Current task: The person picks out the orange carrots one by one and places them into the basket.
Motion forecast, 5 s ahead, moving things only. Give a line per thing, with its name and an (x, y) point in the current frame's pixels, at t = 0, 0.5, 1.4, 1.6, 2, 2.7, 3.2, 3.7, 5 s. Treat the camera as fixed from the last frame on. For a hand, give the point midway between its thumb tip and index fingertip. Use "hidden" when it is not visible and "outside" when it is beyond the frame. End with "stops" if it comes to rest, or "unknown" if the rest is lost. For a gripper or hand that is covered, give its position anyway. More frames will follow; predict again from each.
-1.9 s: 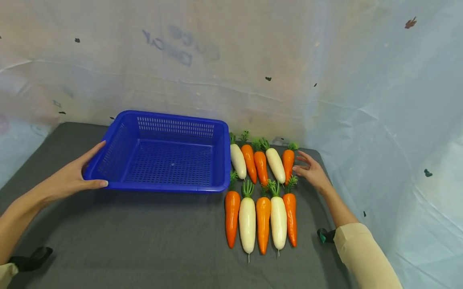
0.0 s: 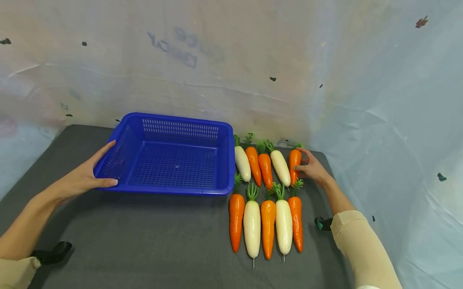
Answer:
orange toy carrot: (294, 165) (297, 162) (296, 156) (293, 155) (285, 154) (261, 154) (249, 152) (232, 148) (192, 145)
right hand: (293, 158) (296, 154) (295, 145) (293, 144) (283, 144) (258, 143) (246, 139) (229, 135) (185, 132)

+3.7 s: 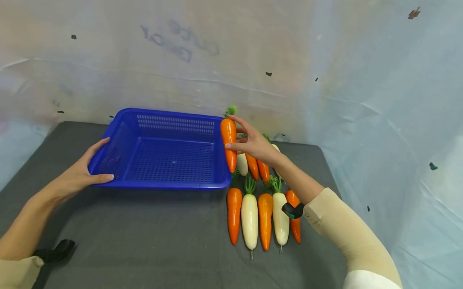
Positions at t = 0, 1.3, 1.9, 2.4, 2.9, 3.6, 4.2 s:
orange toy carrot: (229, 143) (189, 140) (173, 147) (158, 154) (149, 155) (143, 160) (132, 160)
right hand: (225, 130) (181, 127) (164, 135) (150, 142) (140, 144) (137, 152) (143, 146)

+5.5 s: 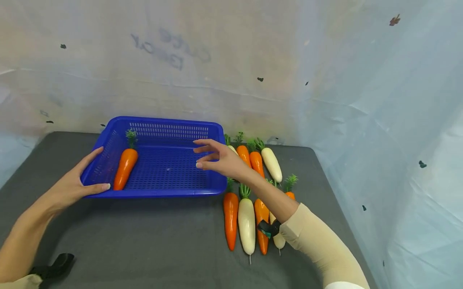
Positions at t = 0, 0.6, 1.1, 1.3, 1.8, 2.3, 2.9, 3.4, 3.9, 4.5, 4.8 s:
orange toy carrot: (290, 216) (290, 216) (290, 216) (290, 216) (290, 216) (290, 216) (290, 216) (290, 214) (292, 211) (296, 199) (292, 190)
right hand: (192, 153) (227, 158) (249, 167) (258, 171) (278, 184) (291, 193) (288, 201) (285, 201) (285, 197) (290, 185) (288, 176)

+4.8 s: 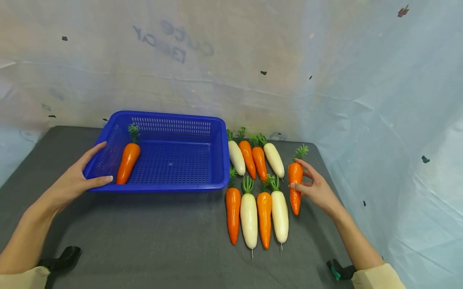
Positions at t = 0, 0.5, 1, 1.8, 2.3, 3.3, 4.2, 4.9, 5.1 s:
orange toy carrot: (295, 186) (287, 178) (268, 167) (234, 157) (215, 151) (176, 151) (153, 158) (146, 162) (145, 163)
right hand: (291, 172) (281, 164) (262, 153) (226, 144) (207, 140) (167, 141) (142, 148) (136, 154) (136, 155)

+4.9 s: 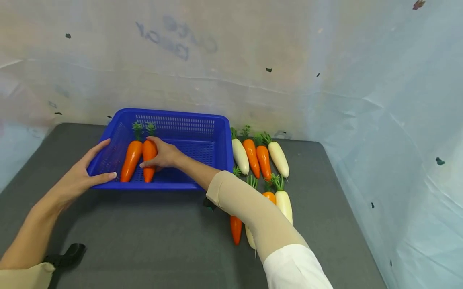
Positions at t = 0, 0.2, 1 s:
right hand: (139, 152) (139, 153) (152, 146)

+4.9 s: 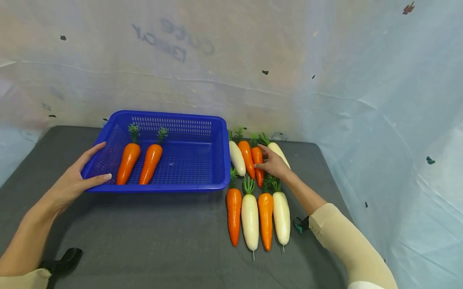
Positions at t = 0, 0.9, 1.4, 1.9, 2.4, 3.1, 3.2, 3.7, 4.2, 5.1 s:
orange toy carrot: (258, 165) (260, 156) (254, 152) (238, 144) (219, 144) (194, 148) (191, 150) (174, 156) (164, 160) (160, 163)
right hand: (254, 155) (257, 145) (251, 139) (234, 132) (213, 131) (187, 138) (183, 139) (166, 147) (155, 152) (154, 156)

